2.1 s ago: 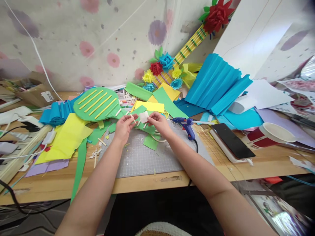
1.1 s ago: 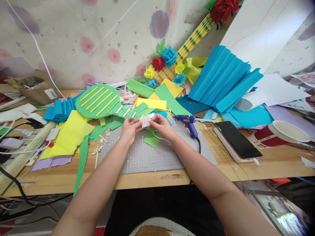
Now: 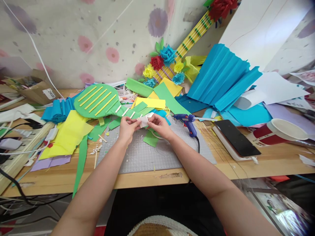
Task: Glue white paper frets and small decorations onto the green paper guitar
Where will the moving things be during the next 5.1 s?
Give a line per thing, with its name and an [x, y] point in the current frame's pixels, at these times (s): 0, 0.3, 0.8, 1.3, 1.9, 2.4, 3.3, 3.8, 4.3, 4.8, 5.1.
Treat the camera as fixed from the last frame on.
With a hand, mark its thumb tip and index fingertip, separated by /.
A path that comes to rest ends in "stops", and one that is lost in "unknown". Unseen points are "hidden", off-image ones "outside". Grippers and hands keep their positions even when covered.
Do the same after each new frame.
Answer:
small folded white paper piece: [143, 121] [143, 120] [147, 118] [148, 119] [145, 121] [143, 121] [147, 119] [146, 116] [163, 102] stops
short cream stick: hidden hidden hidden hidden hidden hidden hidden [140, 121] [126, 118] [136, 122] [141, 122]
left hand: [142, 120]/[130, 119] [141, 120]/[130, 119] [143, 119]/[134, 118] [144, 121]/[135, 118] [144, 121]/[133, 119] [144, 121]/[133, 120] [145, 121]/[136, 118] [145, 123]/[138, 119] [127, 113]/[123, 113] [139, 116]/[136, 117] [143, 116]/[140, 119]
right hand: [146, 123]/[151, 123] [145, 123]/[149, 120] [145, 123]/[150, 115] [145, 125]/[150, 117] [145, 123]/[149, 118] [145, 123]/[149, 119] [146, 123]/[149, 116] [147, 119]/[148, 114] [153, 110]/[157, 103] [151, 115]/[152, 111] [153, 123]/[151, 118]

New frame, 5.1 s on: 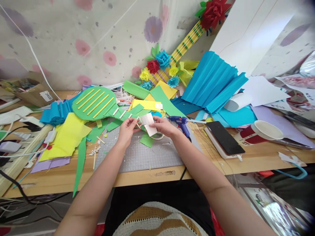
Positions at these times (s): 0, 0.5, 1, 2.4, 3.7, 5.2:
larger white paper strip: [149, 123] [151, 117] [151, 115] [152, 113] stops
short cream stick: [137, 125] [146, 123] hidden [147, 118] [140, 116] [147, 120]
blue hot glue gun: [181, 122] [181, 122] [181, 122] [181, 122] [181, 122] [169, 121]
left hand: [139, 118]/[137, 121] [150, 117]/[145, 120] [150, 118]/[142, 114] [150, 124]/[146, 115] [143, 121]/[140, 110] [148, 125]/[147, 114]
right hand: [149, 125]/[147, 120] [150, 119]/[151, 115] [148, 121]/[152, 116] [150, 119]/[155, 114] [180, 131]/[183, 126] [164, 126]/[168, 128]

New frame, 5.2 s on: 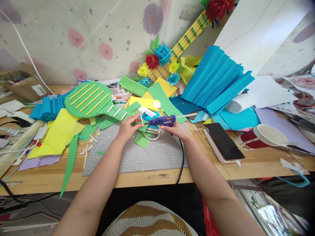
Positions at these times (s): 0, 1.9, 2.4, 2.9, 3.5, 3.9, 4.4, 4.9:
short cream stick: [142, 119] [145, 122] [126, 107] [135, 114] [147, 120] [149, 121] [154, 119] [154, 119]
blue hot glue gun: [165, 121] [167, 118] [175, 116] stops
left hand: [143, 125]/[142, 113] [145, 128]/[146, 116] [132, 116]/[126, 107] [137, 118]/[132, 108] [148, 126]/[147, 114] [150, 126]/[149, 114] [142, 115]/[142, 115] [148, 114]/[141, 112]
right hand: [159, 127]/[164, 128] [162, 122]/[164, 122] [169, 119]/[173, 121] [174, 129]/[182, 123] [147, 119]/[149, 122] [149, 119]/[151, 123] [155, 116]/[156, 119] [154, 118]/[155, 121]

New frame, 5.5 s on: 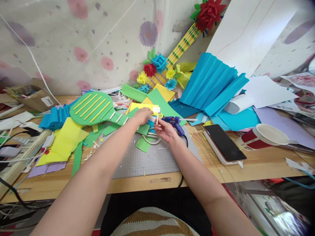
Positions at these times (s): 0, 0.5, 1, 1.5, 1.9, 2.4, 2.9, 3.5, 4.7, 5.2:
larger white paper strip: [151, 118] [148, 120] [143, 122] [141, 117] [145, 112] [141, 115] [141, 116] [140, 120] stops
short cream stick: [157, 120] [157, 120] [151, 116] [147, 117] [148, 116] [145, 120] [143, 124] [144, 126] hidden hidden
right hand: [157, 118]/[158, 119] [158, 118]/[158, 123] [151, 112]/[152, 115] [148, 114]/[148, 117] [149, 116]/[149, 117] [146, 120]/[147, 122] [143, 123]/[144, 125] [145, 124]/[147, 126] [145, 125]/[146, 127] [144, 123]/[147, 118]

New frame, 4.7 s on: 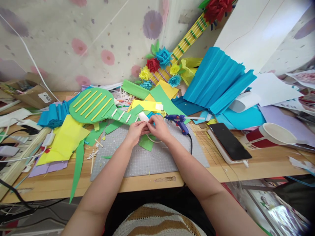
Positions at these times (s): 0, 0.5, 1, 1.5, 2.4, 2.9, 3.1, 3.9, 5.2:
right hand: [148, 123]/[150, 126] [148, 121]/[150, 115] [147, 124]/[151, 115] [147, 124]/[150, 116] [150, 121]/[154, 113] [149, 121]/[153, 113] [150, 121]/[154, 113] [147, 123]/[151, 114] [146, 125]/[150, 115]

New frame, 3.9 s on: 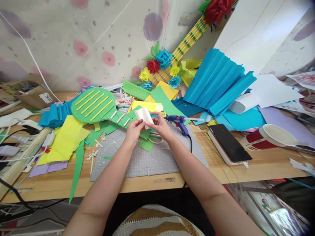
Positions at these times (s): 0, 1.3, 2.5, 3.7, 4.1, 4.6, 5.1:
larger white paper strip: [145, 116] [145, 117] [138, 115] [120, 113] [120, 114] [121, 114] [126, 115]
white-handled scissors: [155, 136] [155, 136] [155, 136] [163, 125] [152, 124] [148, 123] [144, 121]
left hand: [148, 121]/[146, 121] [145, 121]/[144, 121] [141, 119]/[137, 119] [127, 114]/[123, 115] [127, 114]/[123, 115] [128, 114]/[125, 116] [132, 116]/[128, 117]
right hand: [147, 124]/[151, 115] [146, 126]/[150, 115] [148, 124]/[152, 115] [170, 130]/[172, 127] [152, 128]/[157, 126] [149, 130]/[157, 132] [143, 126]/[149, 131]

